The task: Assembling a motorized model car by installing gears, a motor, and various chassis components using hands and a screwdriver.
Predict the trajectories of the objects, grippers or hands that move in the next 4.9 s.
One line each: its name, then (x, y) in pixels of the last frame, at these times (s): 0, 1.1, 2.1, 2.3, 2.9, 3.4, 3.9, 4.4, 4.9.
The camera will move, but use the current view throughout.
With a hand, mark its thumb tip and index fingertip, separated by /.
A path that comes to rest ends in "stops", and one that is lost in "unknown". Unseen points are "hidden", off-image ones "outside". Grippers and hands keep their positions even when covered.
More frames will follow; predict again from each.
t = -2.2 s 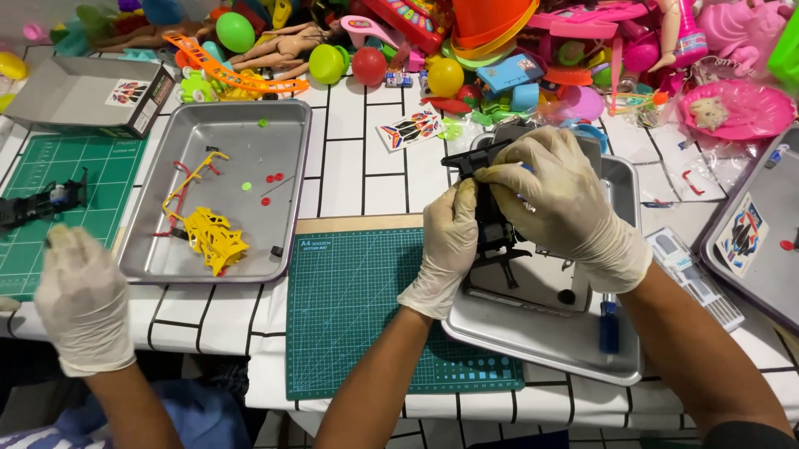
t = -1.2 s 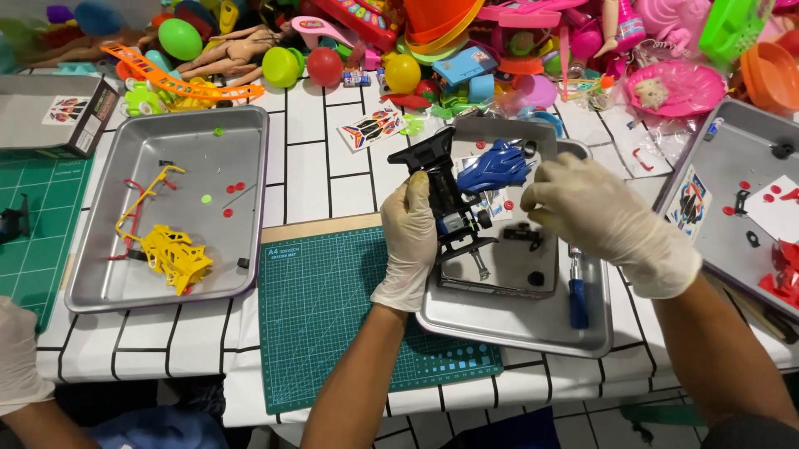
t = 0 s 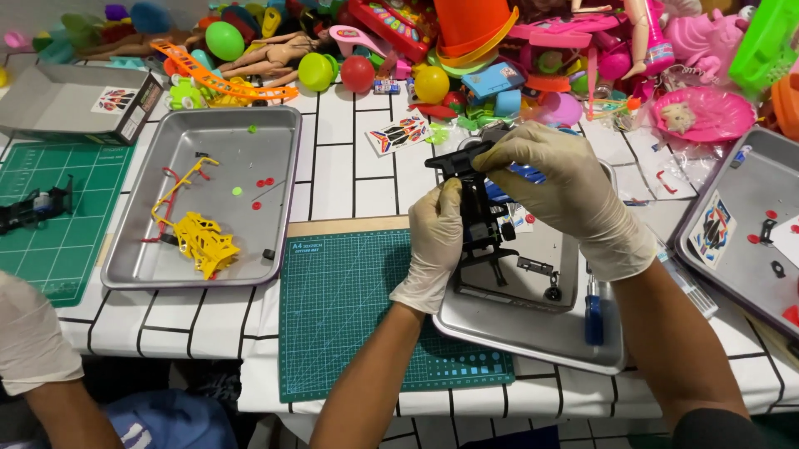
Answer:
right hand: (483, 166)/(480, 168) (482, 166)/(481, 167) (474, 169)/(471, 175) (474, 171)/(474, 167) (475, 184)/(480, 113) (466, 181)/(472, 133) (465, 182)/(478, 150) (462, 184)/(470, 150) (462, 180)/(474, 143)

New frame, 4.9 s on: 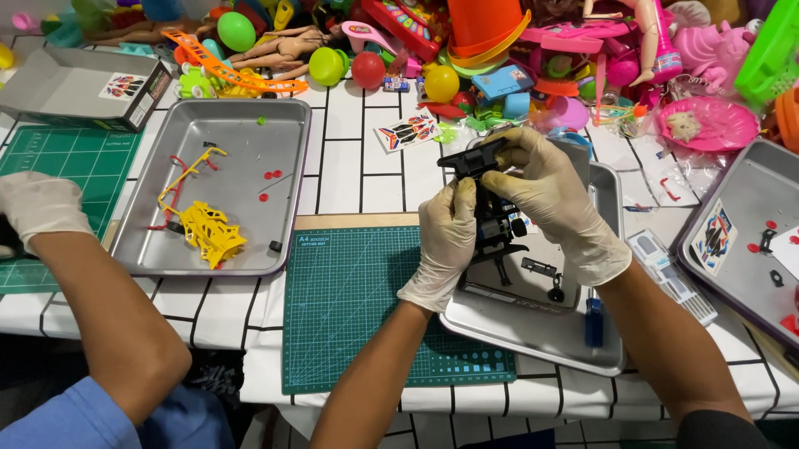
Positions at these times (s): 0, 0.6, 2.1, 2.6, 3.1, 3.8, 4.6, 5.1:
left hand: (468, 182)/(467, 213) (470, 182)/(467, 215) (465, 181)/(473, 191) (462, 183)/(468, 191) (458, 182)/(464, 194) (466, 179)/(470, 188) stops
right hand: (474, 177)/(487, 141) (472, 182)/(482, 144) (489, 180)/(492, 136) (489, 179)/(489, 139) (489, 185)/(490, 140) (489, 181)/(492, 137) (484, 179)/(490, 130) (478, 181)/(486, 132)

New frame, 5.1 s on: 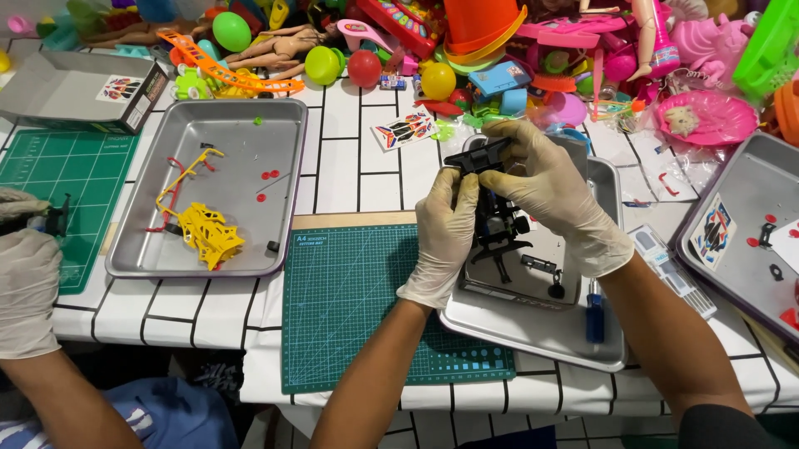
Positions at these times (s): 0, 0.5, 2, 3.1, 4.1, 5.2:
right hand: (474, 179)/(481, 129) (473, 179)/(480, 131) (481, 181)/(477, 132) (483, 189)/(476, 133) (551, 185)/(548, 166) (574, 171)/(570, 160)

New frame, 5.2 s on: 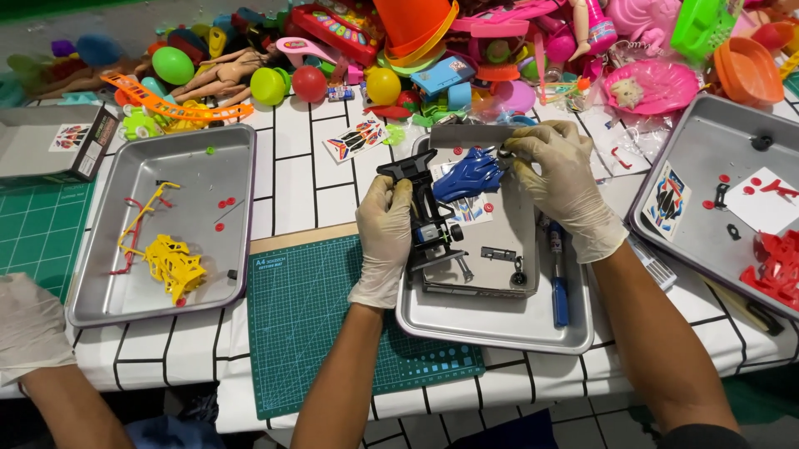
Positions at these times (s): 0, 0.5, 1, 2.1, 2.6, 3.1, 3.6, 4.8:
black model car chassis: (424, 215) (424, 215) (426, 216) (426, 214) (425, 214) (433, 218) (441, 224) (452, 230)
left hand: (404, 187)/(409, 191) (403, 186)/(408, 191) (406, 188)/(410, 192) (401, 186)/(406, 193) (402, 186)/(407, 192) (413, 188)/(417, 192) (426, 193)/(429, 190) (443, 201)/(443, 198)
right hand: (517, 162)/(510, 151) (512, 169)/(506, 154) (518, 163)/(511, 150) (474, 224)/(480, 205) (492, 215)/(494, 211) (499, 177)/(497, 176) (491, 184)/(489, 185) (480, 185)/(491, 187)

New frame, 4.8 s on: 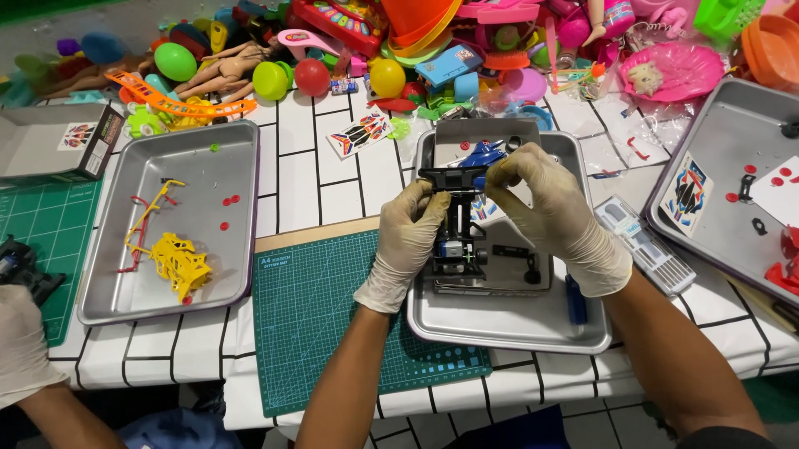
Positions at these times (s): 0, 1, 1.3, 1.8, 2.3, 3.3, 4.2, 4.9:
black model car chassis: (457, 227) (456, 228) (455, 228) (453, 225) (454, 225) (454, 226) (454, 225) (433, 212)
left hand: (447, 197)/(447, 194) (445, 196)/(445, 195) (445, 195)/(444, 198) (441, 194)/(443, 192) (445, 193)/(446, 195) (441, 195)/(443, 191) (440, 194)/(443, 198) (410, 181)/(416, 183)
right hand: (485, 181)/(496, 183) (479, 185)/(502, 192) (479, 188)/(509, 193) (476, 192)/(486, 178) (475, 188)/(479, 188) (475, 186)/(477, 186) (471, 193)/(471, 190) (505, 192)/(500, 159)

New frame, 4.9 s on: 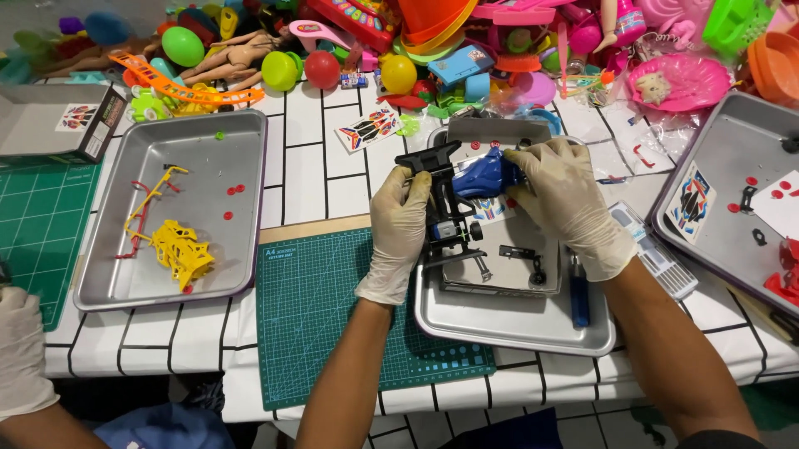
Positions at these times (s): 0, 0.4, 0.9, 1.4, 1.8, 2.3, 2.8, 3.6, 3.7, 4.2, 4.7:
blue car body shell: (486, 176) (489, 179) (488, 179) (488, 179) (488, 178) (487, 179) (489, 178) (492, 182) (492, 182) (495, 182) (501, 202)

